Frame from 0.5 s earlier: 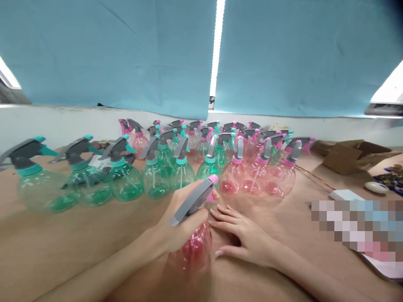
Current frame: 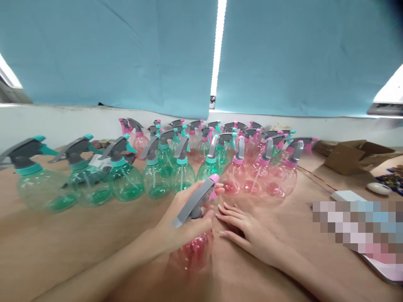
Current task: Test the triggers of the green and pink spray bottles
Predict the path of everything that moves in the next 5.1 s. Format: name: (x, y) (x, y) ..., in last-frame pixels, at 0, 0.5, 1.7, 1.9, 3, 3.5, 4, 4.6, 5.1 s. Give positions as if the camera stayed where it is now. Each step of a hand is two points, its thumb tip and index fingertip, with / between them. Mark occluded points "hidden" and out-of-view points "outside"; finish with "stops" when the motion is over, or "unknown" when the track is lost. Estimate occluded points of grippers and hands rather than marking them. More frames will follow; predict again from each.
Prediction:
right hand: (222, 236)/(213, 215) (226, 232)/(217, 219) (227, 227)/(221, 213) stops

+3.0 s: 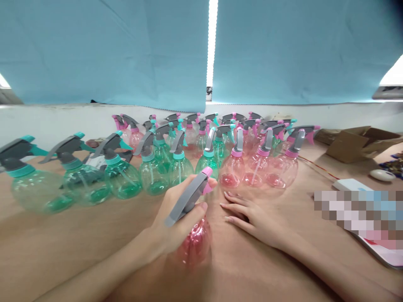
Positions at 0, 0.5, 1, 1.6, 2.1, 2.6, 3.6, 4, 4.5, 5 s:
left hand: (203, 204)/(213, 189) (206, 204)/(214, 181) (205, 205)/(216, 184) (206, 205)/(216, 184) (205, 202)/(213, 185) (199, 204)/(204, 201) (204, 198)/(212, 182) stops

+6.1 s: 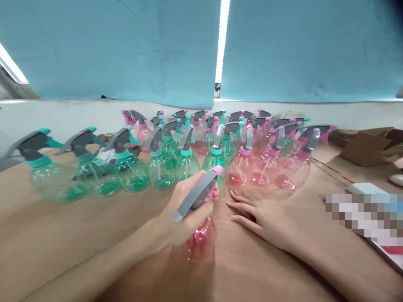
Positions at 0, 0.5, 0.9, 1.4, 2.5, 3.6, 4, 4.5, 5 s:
left hand: (208, 204)/(214, 200) (209, 198)/(216, 188) (209, 196)/(217, 186) (210, 197)/(217, 188) (213, 202)/(216, 196) (212, 198)/(220, 184) stops

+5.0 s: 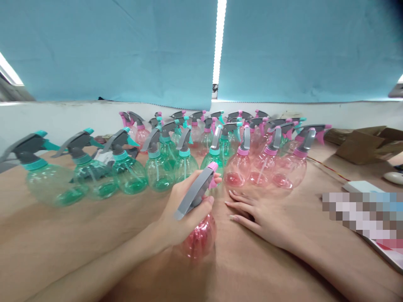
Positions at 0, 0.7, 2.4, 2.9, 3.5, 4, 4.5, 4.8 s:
pink spray bottle: (198, 222) (195, 225) (202, 222) (267, 222) (348, 195) (326, 159) (312, 160) (312, 169)
left hand: (211, 198)/(218, 187) (206, 201)/(211, 199) (215, 197)/(221, 183) (292, 199)/(286, 181) (332, 213)/(309, 173) (292, 220)/(289, 201) (292, 219)/(291, 202) (293, 220)/(292, 204)
right hand: (232, 217)/(225, 205) (233, 218)/(225, 205) (233, 230)/(223, 206) unknown

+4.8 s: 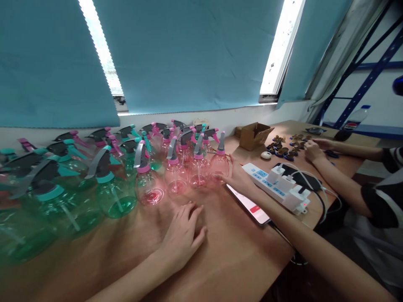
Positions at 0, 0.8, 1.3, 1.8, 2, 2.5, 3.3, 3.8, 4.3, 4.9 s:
left hand: (203, 227)/(203, 210) (98, 301)/(116, 268) unknown
right hand: (215, 174)/(225, 154) outside/(64, 287) outside outside outside unknown

